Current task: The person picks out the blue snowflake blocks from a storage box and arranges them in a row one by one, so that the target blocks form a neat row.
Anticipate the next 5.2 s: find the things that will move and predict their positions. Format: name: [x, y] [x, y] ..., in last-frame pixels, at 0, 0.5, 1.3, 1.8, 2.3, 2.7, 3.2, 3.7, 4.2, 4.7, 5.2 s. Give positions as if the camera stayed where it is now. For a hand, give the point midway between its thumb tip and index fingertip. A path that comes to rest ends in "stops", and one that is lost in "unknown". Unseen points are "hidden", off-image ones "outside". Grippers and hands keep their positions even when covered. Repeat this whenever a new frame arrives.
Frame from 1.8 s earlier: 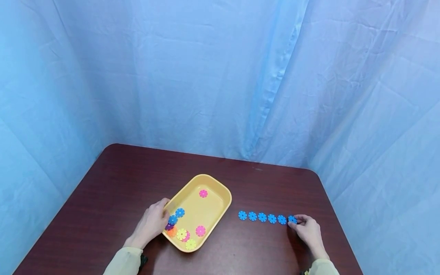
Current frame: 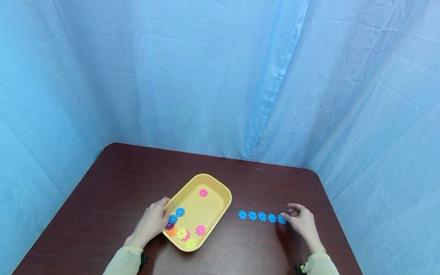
right hand: [288, 208] [279, 201] [257, 190] [243, 186] [229, 184] [218, 185] [206, 189] [196, 196] [189, 202] [186, 207] [184, 211]

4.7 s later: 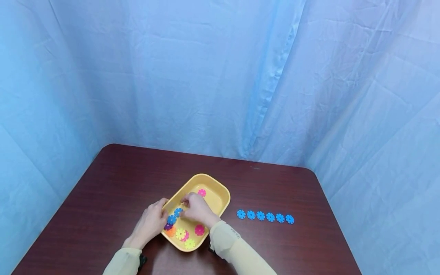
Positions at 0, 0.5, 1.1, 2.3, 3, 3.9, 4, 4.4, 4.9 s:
blue snowflake block: [179, 212] [179, 213] [179, 213] [179, 213] [187, 206] [211, 192] [215, 192] [228, 190] [243, 187]
right hand: [185, 208] [183, 211] [182, 212] [183, 213] [191, 207] [213, 192] [216, 191] [229, 190] [244, 188]

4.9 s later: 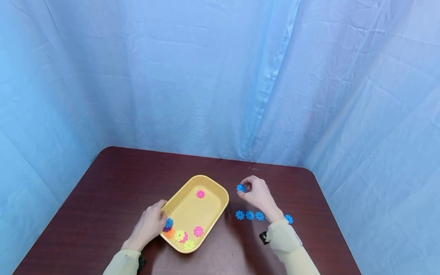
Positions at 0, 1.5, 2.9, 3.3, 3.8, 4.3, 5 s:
blue snowflake block: [241, 188] [295, 202] [298, 217] stops
right hand: [243, 188] [295, 200] [300, 217] [301, 217] [301, 212] [294, 203] [277, 188]

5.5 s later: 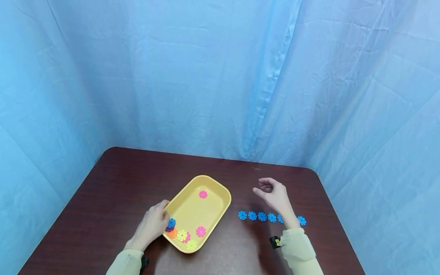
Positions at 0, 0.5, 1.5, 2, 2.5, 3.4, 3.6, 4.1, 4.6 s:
blue snowflake block: [172, 223] [172, 223] [172, 223] [172, 223] [172, 223] [172, 222] [172, 222] [174, 219] [178, 214]
right hand: [259, 184] [238, 184] [200, 195] [185, 207] [178, 215] [176, 223] [177, 223] [179, 219] [182, 214]

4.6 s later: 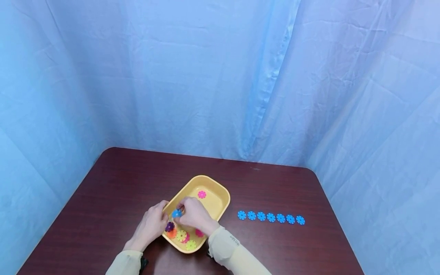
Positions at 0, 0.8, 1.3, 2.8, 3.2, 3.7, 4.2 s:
blue snowflake block: [177, 214] [191, 203] [204, 199] [255, 194] [269, 197] [287, 199] [301, 205]
right hand: [181, 214] [193, 204] [206, 199] [257, 194] [271, 197] [289, 198] [303, 204]

